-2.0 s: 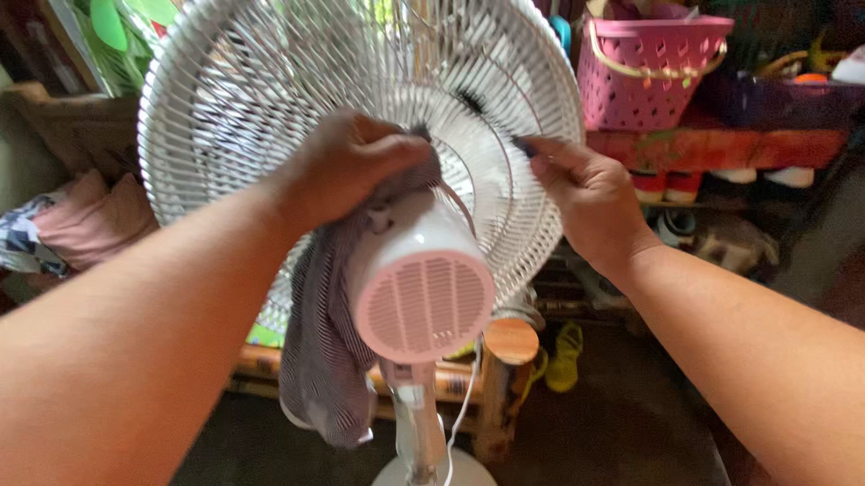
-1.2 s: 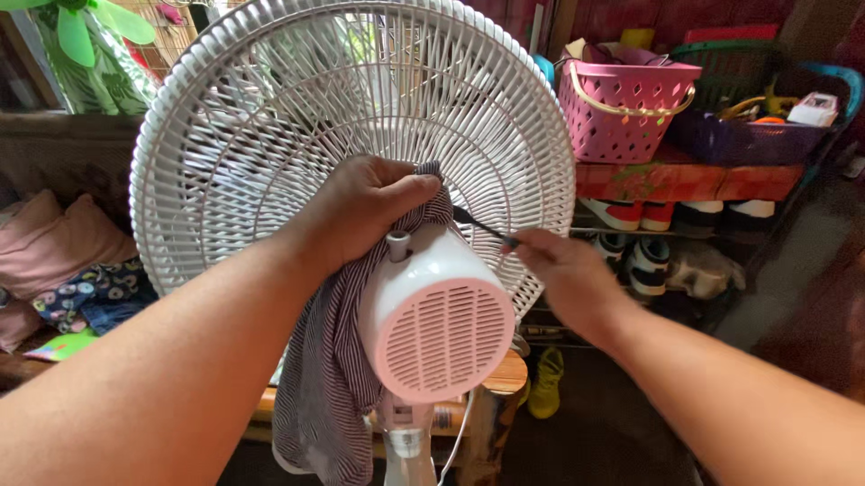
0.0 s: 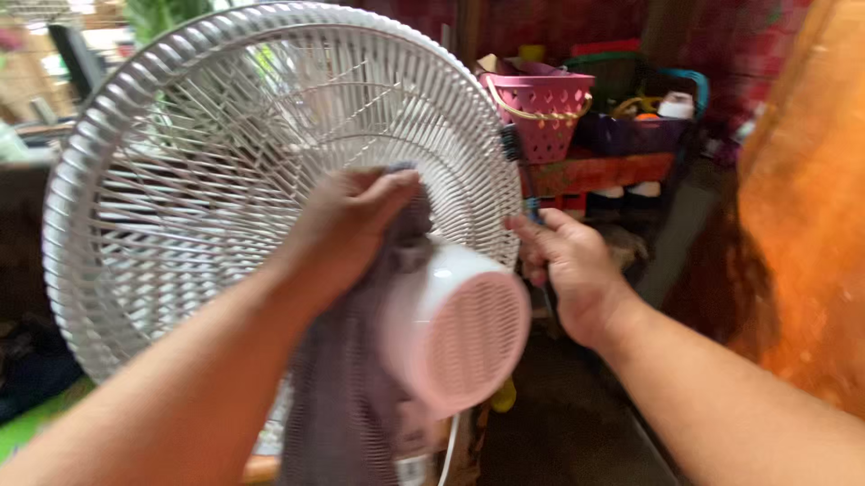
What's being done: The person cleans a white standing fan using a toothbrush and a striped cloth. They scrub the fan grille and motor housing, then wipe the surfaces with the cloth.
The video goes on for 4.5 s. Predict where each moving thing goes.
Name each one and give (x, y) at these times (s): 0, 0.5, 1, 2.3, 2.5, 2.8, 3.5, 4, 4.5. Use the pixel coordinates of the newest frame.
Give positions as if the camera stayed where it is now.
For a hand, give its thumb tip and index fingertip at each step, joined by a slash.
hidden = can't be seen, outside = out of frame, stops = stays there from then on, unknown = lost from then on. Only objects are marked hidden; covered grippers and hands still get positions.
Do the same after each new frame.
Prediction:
white standing fan: (351, 250) (351, 250) (351, 250) (403, 278) (402, 274) (394, 275) (406, 273) (403, 283) (405, 273)
blue and black toothbrush: (532, 212) (506, 298) (154, 313) (190, 198) (230, 250) (213, 180) (181, 272) (168, 161) (160, 241)
striped cloth: (354, 351) (232, 373) (17, 399) (7, 232) (5, 223) (27, 233) (40, 231) (42, 232) (57, 239)
left hand: (420, 172)/(435, 193) (279, 165)/(329, 182) outside (3, 74)/(110, 45) (6, 68)/(112, 25) (68, 85)/(126, 27) (51, 53)/(117, 9) (47, 56)/(121, 22) (62, 57)/(120, 21)
right hand: (510, 218)/(518, 232) (473, 301)/(478, 306) (72, 292)/(141, 261) (170, 195)/(194, 190) (213, 249)/(224, 290) (192, 200)/(233, 145) (160, 255)/(195, 240) (150, 175)/(183, 128) (137, 269)/(176, 231)

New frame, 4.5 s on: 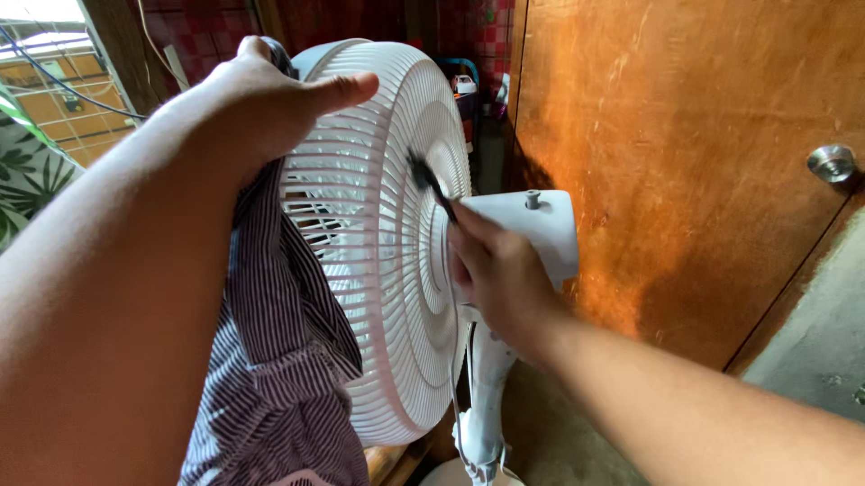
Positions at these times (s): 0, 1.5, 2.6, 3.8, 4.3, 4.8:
white standing fan: (412, 250) (411, 260) (386, 263) (354, 266) (365, 251) (329, 267)
blue and black toothbrush: (453, 216) (446, 196) (442, 176) (424, 132) (461, 137) (432, 127)
striped cloth: (281, 304) (265, 305) (267, 321) (276, 278) (303, 257) (262, 278)
left hand: (372, 87)/(269, 61) (341, 147)/(263, 78) (242, 150)/(255, 92) (291, 121)/(310, 81) (334, 82)/(359, 45) (277, 118)/(301, 90)
right hand: (461, 238)/(441, 212) (464, 222)/(449, 229) (441, 186)/(430, 135) (372, 114)/(374, 156) (420, 108)/(402, 143) (395, 130)/(398, 157)

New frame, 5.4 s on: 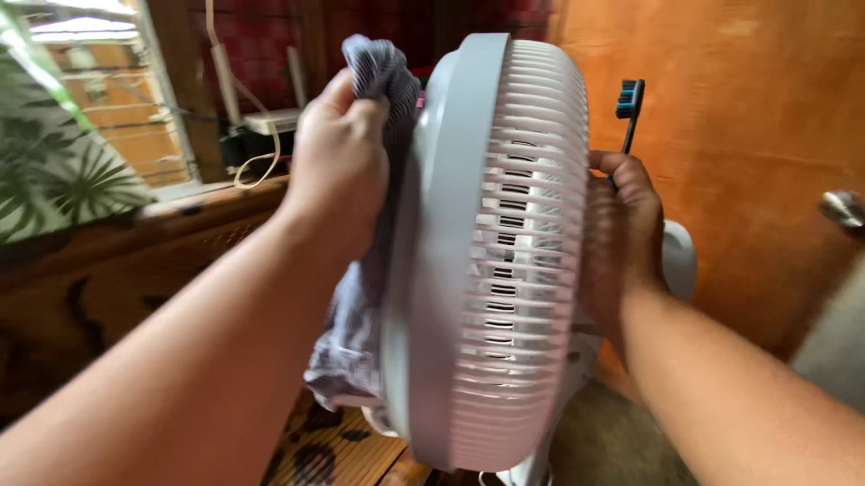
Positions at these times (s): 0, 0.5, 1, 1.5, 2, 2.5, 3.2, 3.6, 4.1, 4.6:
white standing fan: (500, 263) (531, 253) (542, 287) (535, 280) (541, 279) (546, 272) (554, 270) stops
blue and black toothbrush: (624, 151) (596, 162) (584, 238) (581, 228) (559, 156) (609, 113) (632, 130) (595, 124) (573, 154) (627, 126)
striped cloth: (362, 263) (368, 292) (411, 409) (400, 400) (400, 395) (420, 391) (424, 378) (428, 377) (425, 379) (436, 384)
left hand: (383, 106)/(403, 89) (343, 84)/(330, 31) (419, 177)/(389, 162) (423, 208)/(398, 148) (451, 150)/(376, 138) (474, 139)/(424, 155) (479, 138)/(432, 146) (478, 134)/(436, 146) (473, 142)/(424, 149) (486, 143)/(441, 155)
right hand: (593, 190)/(573, 170) (579, 176)/(573, 115) (587, 245)/(561, 226) (582, 242)/(571, 211) (579, 180)/(546, 174) (616, 117)/(583, 108) (632, 127)/(593, 145) (620, 126)/(580, 150) (594, 153)/(565, 170) (633, 117)/(592, 136)

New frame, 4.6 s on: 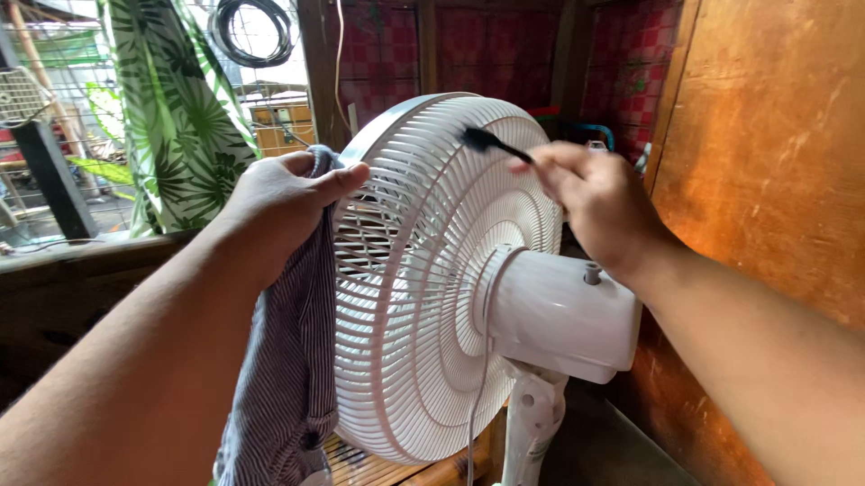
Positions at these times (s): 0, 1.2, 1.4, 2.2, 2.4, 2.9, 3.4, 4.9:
white standing fan: (457, 290) (449, 290) (459, 288) (455, 289) (456, 287) (450, 293) (453, 288) (501, 294)
blue and black toothbrush: (532, 162) (514, 169) (539, 139) (523, 146) (543, 165) (520, 146) (544, 208) (659, 255)
striped cloth: (291, 337) (291, 334) (297, 331) (298, 330) (295, 329) (288, 327) (289, 331) (323, 270)
left hand: (367, 168)/(358, 177) (364, 167)/(358, 169) (367, 174)/(358, 175) (371, 170)/(360, 173) (368, 170)/(353, 167) (359, 162)/(352, 168) (357, 170)/(338, 166) (509, 139)/(519, 129)
right hand: (528, 154)/(501, 170) (536, 178)/(527, 181) (546, 145)/(522, 156) (540, 152)/(522, 160) (540, 152)/(521, 169) (533, 159)/(511, 171) (535, 204)/(538, 218) (594, 263)/(604, 262)

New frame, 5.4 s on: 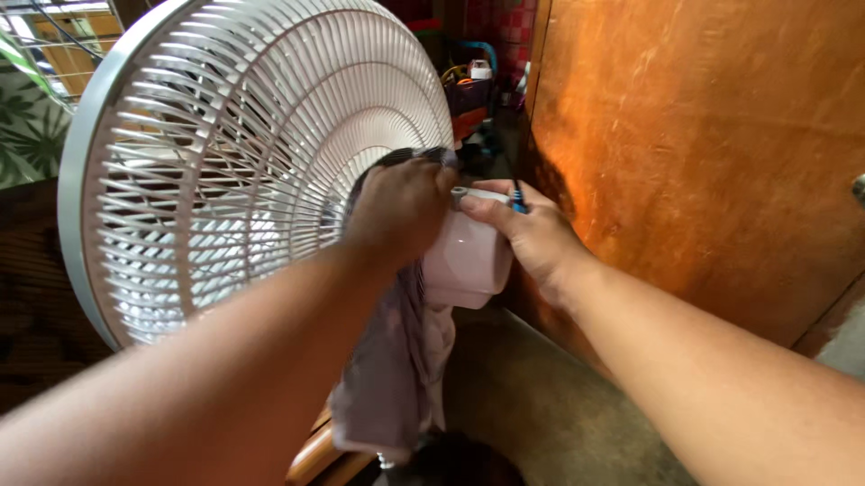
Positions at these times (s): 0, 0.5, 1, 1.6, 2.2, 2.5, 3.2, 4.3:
white standing fan: (331, 216) (326, 195) (334, 227) (333, 230) (391, 216) (391, 216) (292, 234) (287, 242)
blue and black toothbrush: (518, 200) (523, 198) (517, 179) (520, 177) (466, 104) (411, 66) (331, 99) (366, 115)
striped cloth: (395, 324) (385, 310) (413, 340) (431, 324) (317, 155) outside outside (13, 374)
left hand: (446, 193)/(446, 185) (443, 184)/(448, 175) (444, 225)/(446, 207) (439, 195)/(441, 193) outside outside (198, 178)/(20, 98) (196, 187)/(34, 86)
right hand: (471, 203)/(471, 188) (481, 199)/(472, 187) (496, 180)/(473, 185) (501, 183)/(477, 190) (433, 132)/(441, 139) (407, 81)/(411, 99) (296, 104)/(299, 86) (352, 132)/(349, 112)

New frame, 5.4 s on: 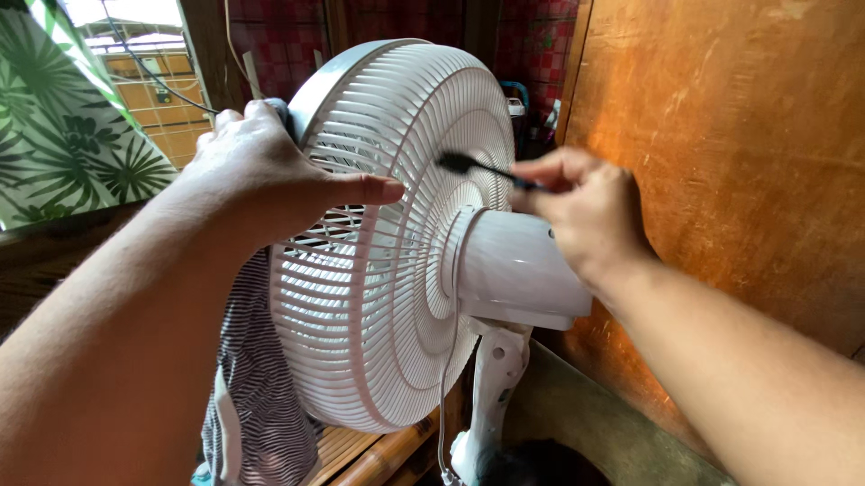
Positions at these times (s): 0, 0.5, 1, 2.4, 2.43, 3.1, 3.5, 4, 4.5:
white standing fan: (419, 254) (423, 256) (422, 253) (424, 249) (425, 249) (407, 249) stops
blue and black toothbrush: (524, 184) (516, 185) (525, 180) (546, 210) (544, 208) (483, 192) (475, 193) stops
striped cloth: (254, 344) (257, 339) (248, 328) (234, 282) (235, 283) (238, 244) (237, 229) (232, 219) (238, 216)
left hand: (399, 201)/(269, 116) (398, 200)/(265, 117) (372, 180)/(266, 127) (285, 75)/(300, 102) (286, 73)/(301, 98) (304, 71)/(321, 81) (294, 34)/(325, 62) (325, 52)/(328, 59) (311, 54)/(328, 53)
right hand: (510, 197)/(510, 178) (500, 193)/(501, 174) (510, 193)/(514, 168) (542, 214)/(544, 213) (539, 206)/(539, 207) (434, 137)/(451, 173) (426, 154)/(453, 186) (422, 155)/(439, 179) (422, 155)/(439, 182)

